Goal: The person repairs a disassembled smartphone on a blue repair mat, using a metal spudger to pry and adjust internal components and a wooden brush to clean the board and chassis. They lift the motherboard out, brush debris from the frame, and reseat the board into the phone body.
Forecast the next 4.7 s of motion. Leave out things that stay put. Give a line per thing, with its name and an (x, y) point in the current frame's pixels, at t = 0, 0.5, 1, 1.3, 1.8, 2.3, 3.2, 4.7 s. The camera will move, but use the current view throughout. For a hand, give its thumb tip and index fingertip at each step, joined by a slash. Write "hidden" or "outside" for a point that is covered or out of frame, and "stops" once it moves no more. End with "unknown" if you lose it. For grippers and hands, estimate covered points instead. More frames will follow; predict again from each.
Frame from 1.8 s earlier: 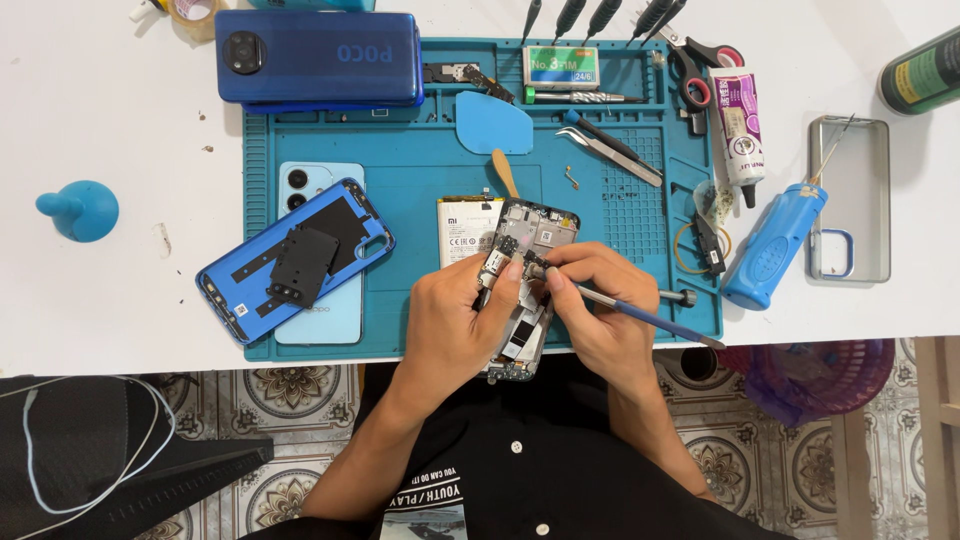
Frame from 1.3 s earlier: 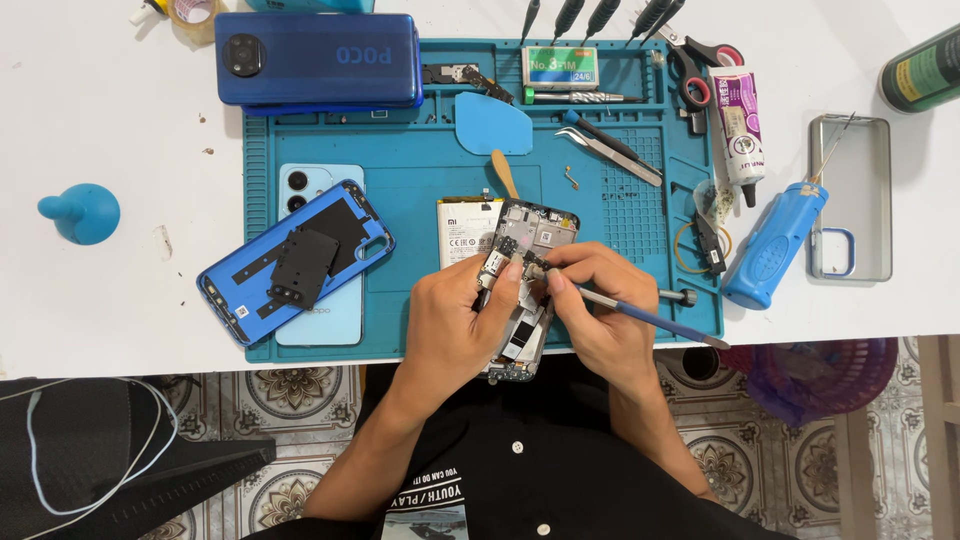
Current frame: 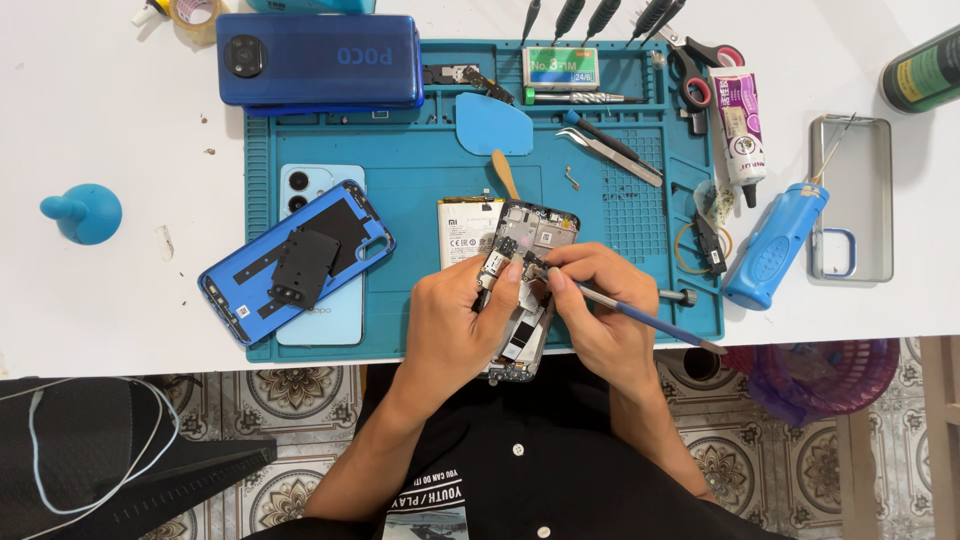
left hand: (517, 266)/(507, 285) (519, 266)/(506, 285) (517, 263)/(509, 283) (517, 263)/(509, 281) (508, 260)/(499, 290) (497, 258)/(496, 294) (507, 260)/(499, 288) (512, 260)/(503, 288)

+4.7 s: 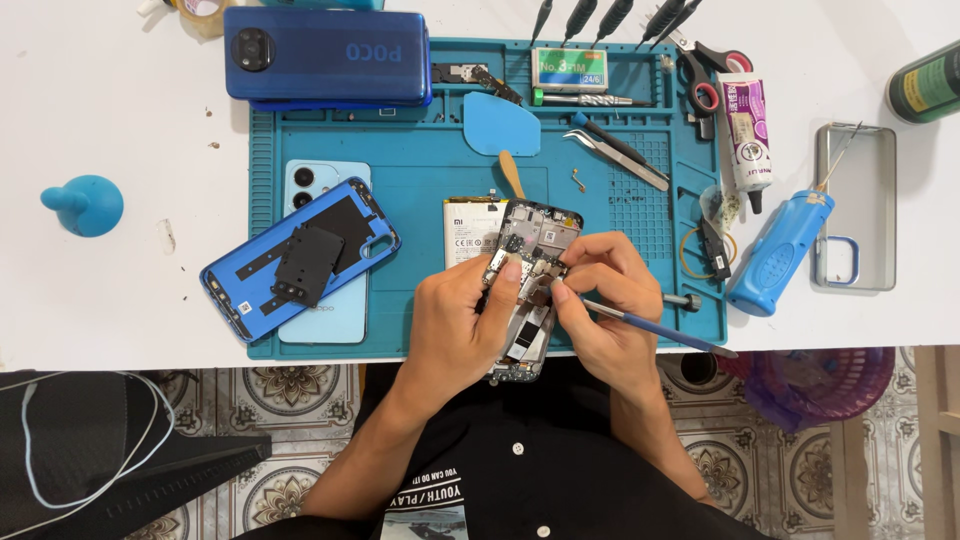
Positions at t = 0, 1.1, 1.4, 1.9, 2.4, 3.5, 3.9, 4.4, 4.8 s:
left hand: (517, 261)/(507, 289) (520, 262)/(511, 286) (521, 264)/(515, 281) (522, 265)/(516, 279) (524, 267)/(514, 285) (524, 267)/(517, 285) (510, 262)/(508, 288) (506, 260)/(508, 287) (524, 272)/(531, 274)
right hand: (556, 286)/(563, 294) (548, 287)/(554, 288) (548, 287)/(556, 288) (542, 287)/(551, 286) (546, 288)/(552, 289) (544, 291)/(553, 293) (562, 282)/(567, 278) (586, 273)/(570, 257) (568, 295)/(571, 280)

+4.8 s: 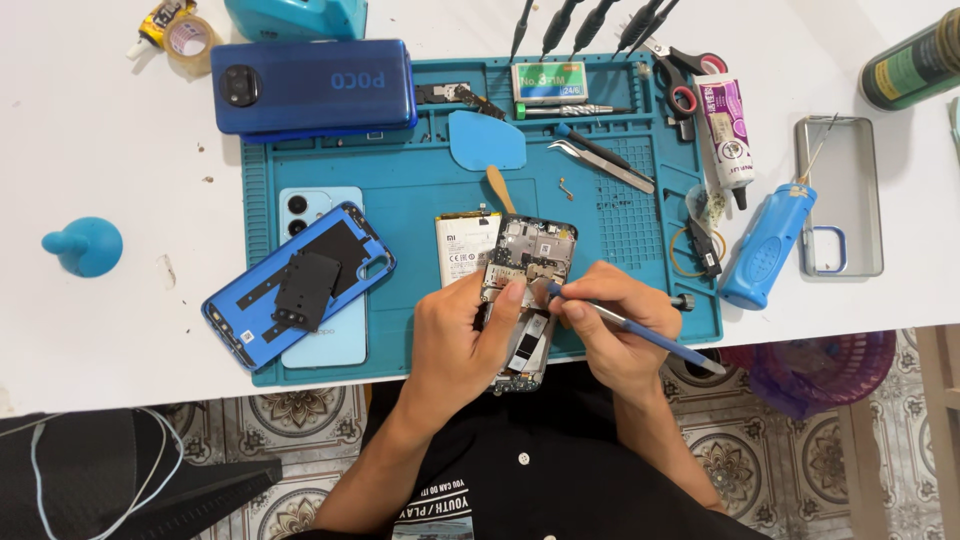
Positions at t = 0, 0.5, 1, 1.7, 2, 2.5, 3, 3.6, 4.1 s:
phone motherboard: (523, 283) (528, 276) (521, 280) (516, 282) (518, 284) (526, 281) (581, 243) (625, 219) (607, 251)
blue-handled metal spudger: (636, 327) (623, 334) (635, 305) (630, 303) (642, 313) (609, 299) (652, 292) (678, 288) (669, 300)
left hand: (519, 284)/(526, 284) (513, 277)/(514, 293) (491, 279)/(503, 291) (508, 279)/(503, 301) (529, 286)/(515, 278) (534, 291)/(517, 281) (530, 293)/(512, 250) (530, 294)/(496, 225) (529, 293)/(497, 225)
right hand: (564, 303)/(566, 288) (563, 329)/(554, 312) (593, 278)/(592, 246) (582, 280)/(569, 259) (610, 272)/(584, 248) (554, 288)/(569, 265) (612, 259)/(626, 239) (647, 254)/(667, 231) (630, 260)/(649, 257)

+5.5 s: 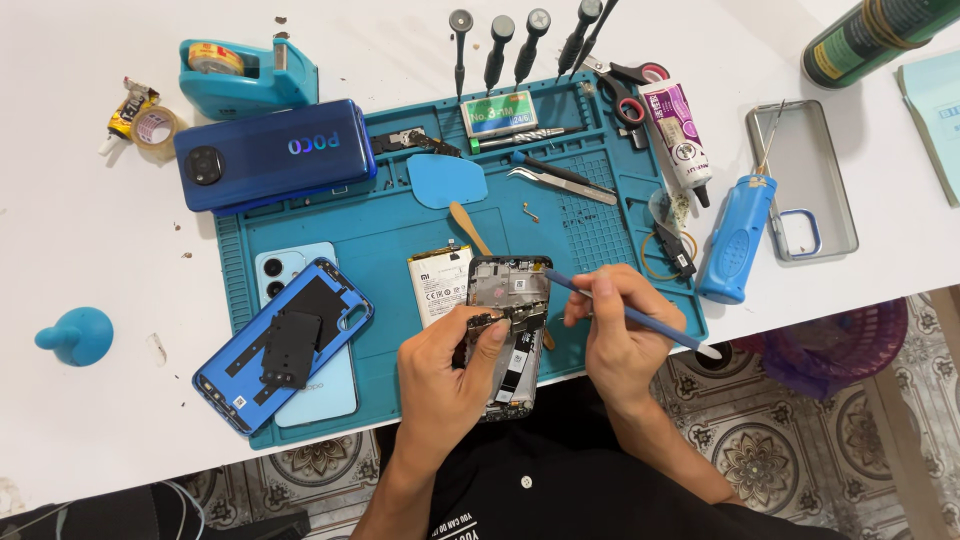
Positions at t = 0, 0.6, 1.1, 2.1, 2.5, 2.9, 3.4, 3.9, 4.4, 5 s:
blue-handled metal spudger: (631, 314) (626, 307) (616, 317) (611, 314) (612, 314) (609, 310) (606, 310) (628, 298) (667, 218) (649, 229)
left hand: (505, 320)/(496, 320) (505, 320)/(495, 323) (493, 318)/(487, 321) (492, 318)/(486, 321) (493, 318)/(487, 321) (494, 318)/(488, 321) (496, 318)/(489, 319) (497, 320)/(491, 323) (505, 323)/(498, 326) (521, 333)/(505, 340)
right hand: (605, 279)/(580, 284) (607, 275)/(583, 277) (586, 288)/(576, 275) (574, 285)/(564, 274) (575, 283)/(565, 273) (576, 282)/(566, 269) (573, 283)/(563, 270) (599, 277)/(603, 260) (629, 223)/(611, 221) (612, 242)/(601, 244)

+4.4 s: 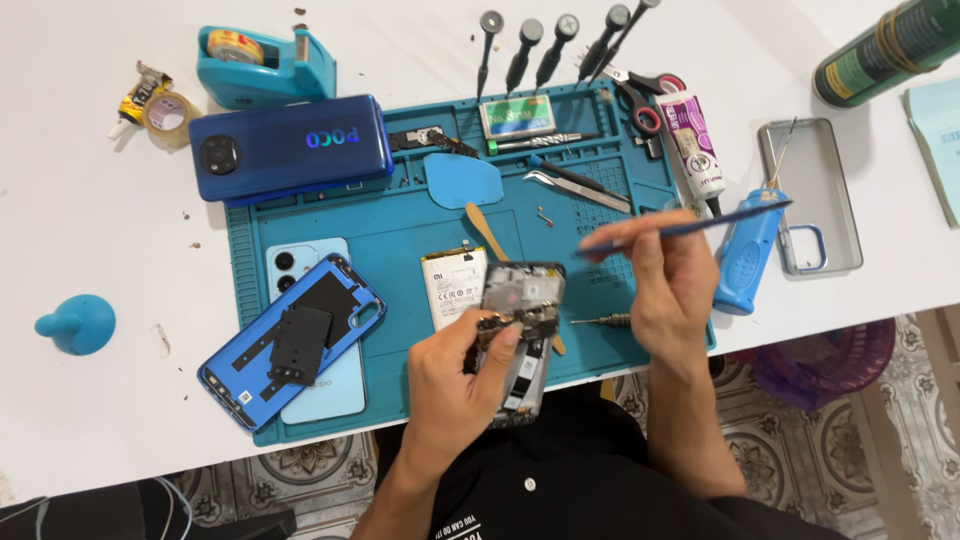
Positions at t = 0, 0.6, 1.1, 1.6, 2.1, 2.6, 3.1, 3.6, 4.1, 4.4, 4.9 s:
opened phone chassis: (516, 345) (523, 356) (523, 357) (523, 358) (522, 358) (522, 358) (522, 357) (523, 357) (522, 358) (520, 357) (490, 356)
phone motherboard: (519, 321) (534, 332) (531, 333) (532, 335) (531, 334) (531, 333) (532, 332) (533, 330) (533, 333) (527, 333) (483, 343)
blue-handled metal spudger: (684, 228) (664, 237) (656, 238) (655, 239) (658, 238) (659, 241) (660, 239) (662, 239) (656, 244) (692, 249) (676, 271)
left hand: (518, 327)/(509, 329) (533, 337)/(516, 343) (532, 335)/(521, 328) (530, 338)/(518, 332) (530, 336)/(518, 334) (529, 335)/(517, 328) (531, 336)/(517, 336) (532, 337)/(520, 329) (532, 338)/(517, 335) (523, 339)/(512, 338) (479, 348)/(470, 349)
right hand: (646, 231)/(627, 228) (627, 249)/(615, 251) (618, 251)/(608, 253) (614, 254)/(605, 251) (621, 250)/(608, 250) (616, 250)/(604, 247) (605, 253)/(612, 248) (605, 252)/(613, 249) (601, 252)/(610, 253) (640, 246)/(638, 247) (631, 248)/(624, 233)

